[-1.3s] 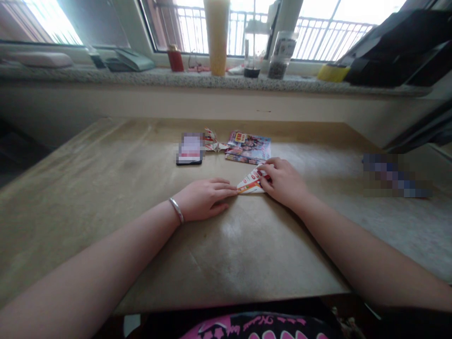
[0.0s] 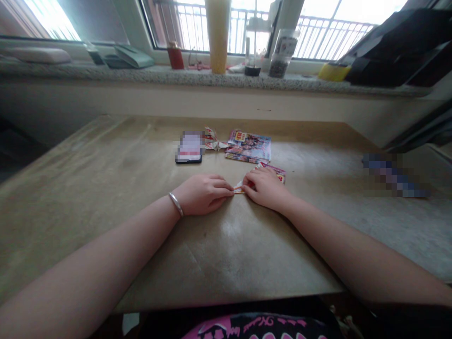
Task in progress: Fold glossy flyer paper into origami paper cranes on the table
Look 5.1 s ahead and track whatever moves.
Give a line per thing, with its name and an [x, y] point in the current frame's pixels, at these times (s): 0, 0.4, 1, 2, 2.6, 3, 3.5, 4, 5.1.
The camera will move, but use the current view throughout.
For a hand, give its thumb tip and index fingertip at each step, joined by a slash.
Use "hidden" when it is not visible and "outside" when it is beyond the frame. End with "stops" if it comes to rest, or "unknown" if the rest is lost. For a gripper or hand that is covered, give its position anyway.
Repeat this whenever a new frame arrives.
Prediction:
glossy flyer paper square: [261, 179] [261, 179] [261, 178] [261, 179] [261, 179] [261, 179] [260, 179] [259, 179] [250, 175]
right hand: [243, 186]/[246, 188] [243, 187]/[246, 189] [242, 188]/[246, 189] [242, 188]/[246, 188] [242, 188]/[246, 189] [244, 189]/[241, 190] [247, 191]/[238, 194] [249, 192]/[242, 195] [245, 189]/[237, 191]

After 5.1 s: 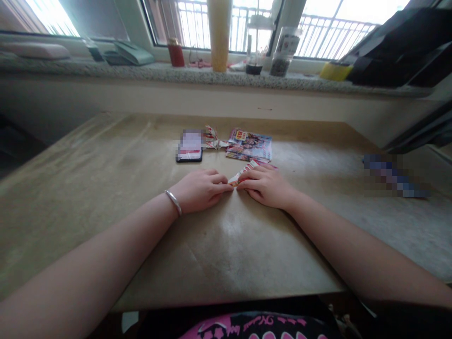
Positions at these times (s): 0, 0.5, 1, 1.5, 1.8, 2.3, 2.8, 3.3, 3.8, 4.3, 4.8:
left hand: [223, 193]/[233, 190] [222, 192]/[233, 191] [223, 193]/[234, 190] [218, 191]/[231, 191] [215, 190]/[228, 192] [211, 190]/[225, 193] [209, 190]/[222, 193] stops
right hand: [246, 188]/[238, 190] [249, 188]/[239, 189] [252, 187]/[246, 190] [258, 188]/[251, 191] [260, 187]/[254, 191] [259, 186]/[253, 189] [268, 186]/[262, 190] [275, 186]/[269, 190] [278, 186]/[272, 191] [281, 186]/[274, 191] [267, 182]/[268, 177]

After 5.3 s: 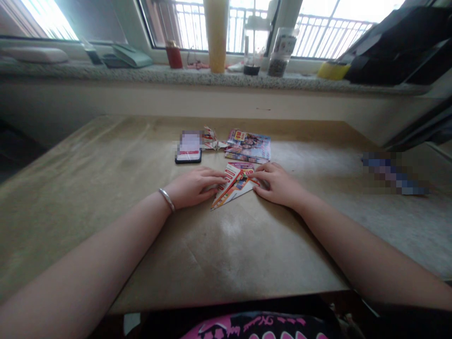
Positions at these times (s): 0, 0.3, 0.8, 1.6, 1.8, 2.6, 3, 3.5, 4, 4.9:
glossy flyer paper square: [237, 183] [236, 183] [236, 182] [237, 188] [236, 188] [233, 187] [233, 188] [232, 177] [233, 176] [232, 173]
left hand: [218, 189]/[229, 184] [217, 198]/[230, 185] [219, 199]/[230, 187] [228, 207]/[233, 171] [228, 206]/[230, 166] [208, 188]/[210, 190] [207, 186]/[209, 187] [202, 184]/[200, 188] [216, 179]/[204, 183] [202, 181]/[201, 182]
right hand: [255, 187]/[248, 177] [253, 183]/[245, 174] [261, 173]/[258, 185] [250, 190]/[238, 185] [250, 189]/[237, 185] [252, 190]/[239, 189] [259, 199]/[248, 194] [261, 188]/[260, 192] [248, 184]/[260, 187] [260, 183]/[260, 183]

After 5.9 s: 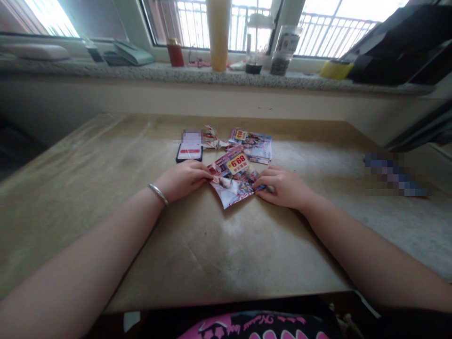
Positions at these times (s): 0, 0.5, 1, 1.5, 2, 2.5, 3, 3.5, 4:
left hand: [209, 179]/[216, 180] [218, 192]/[229, 188] [221, 202]/[231, 195] [225, 203]/[230, 195] [226, 187]/[222, 190] [222, 183]/[215, 188] [220, 183]/[213, 186] [219, 182]/[215, 177] [219, 181]/[221, 172]
right hand: [258, 193]/[254, 191] [251, 195]/[243, 193] [250, 194]/[247, 197] [250, 192]/[245, 194] [248, 191]/[244, 192] [248, 191]/[244, 189] [246, 190]/[242, 191] [245, 190]/[240, 189] [247, 188]/[241, 187]

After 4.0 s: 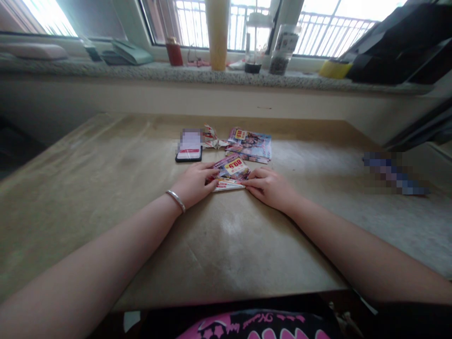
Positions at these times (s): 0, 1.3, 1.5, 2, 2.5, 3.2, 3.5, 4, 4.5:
left hand: [218, 181]/[220, 172] [226, 188]/[223, 185] [227, 189]/[228, 185] [230, 193]/[234, 184] [230, 193]/[235, 184] [234, 198]/[241, 185] stops
right hand: [247, 187]/[240, 186] [246, 186]/[239, 185] [246, 186]/[240, 185] [251, 186]/[246, 185] [256, 185]/[252, 187] [256, 185]/[252, 187] [252, 188]/[243, 188] [253, 189]/[245, 190] [262, 186]/[255, 189]

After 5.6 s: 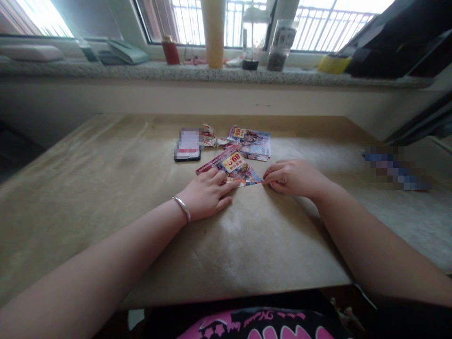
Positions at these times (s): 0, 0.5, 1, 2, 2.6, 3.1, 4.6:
left hand: [233, 199]/[239, 183] [233, 199]/[239, 183] [233, 199]/[240, 183] [235, 198]/[242, 187] [227, 194]/[237, 188] [223, 189]/[233, 189] [213, 184]/[224, 189]
right hand: [273, 182]/[265, 186] [274, 179]/[267, 183] [258, 185]/[251, 185] [253, 187]/[247, 188] stops

